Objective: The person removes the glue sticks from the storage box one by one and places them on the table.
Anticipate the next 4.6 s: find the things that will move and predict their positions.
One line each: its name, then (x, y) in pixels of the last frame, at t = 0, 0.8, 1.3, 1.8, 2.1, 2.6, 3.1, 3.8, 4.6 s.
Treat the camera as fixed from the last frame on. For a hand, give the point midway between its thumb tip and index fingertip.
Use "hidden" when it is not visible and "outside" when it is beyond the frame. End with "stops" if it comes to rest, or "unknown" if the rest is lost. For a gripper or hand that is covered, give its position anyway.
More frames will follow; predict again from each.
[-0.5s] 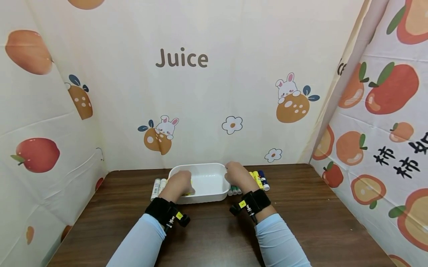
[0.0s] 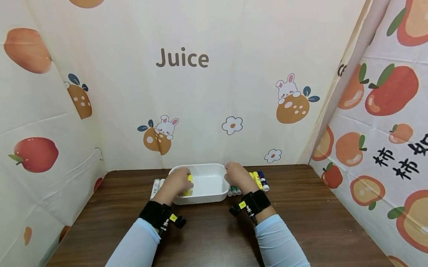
yellow glue stick: (189, 185) (159, 173) (148, 185) (149, 190) stops
left hand: (189, 182) (159, 167) (147, 179) (147, 184) (147, 184) (147, 177) (169, 174) (180, 183) (183, 188)

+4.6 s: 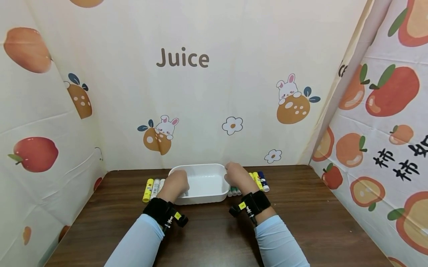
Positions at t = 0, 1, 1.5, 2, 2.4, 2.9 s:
dark blue glue stick: hidden (162, 167) (143, 178) (142, 188) stops
left hand: (183, 188) (163, 164) (141, 174) (141, 184) (142, 185) (141, 181)

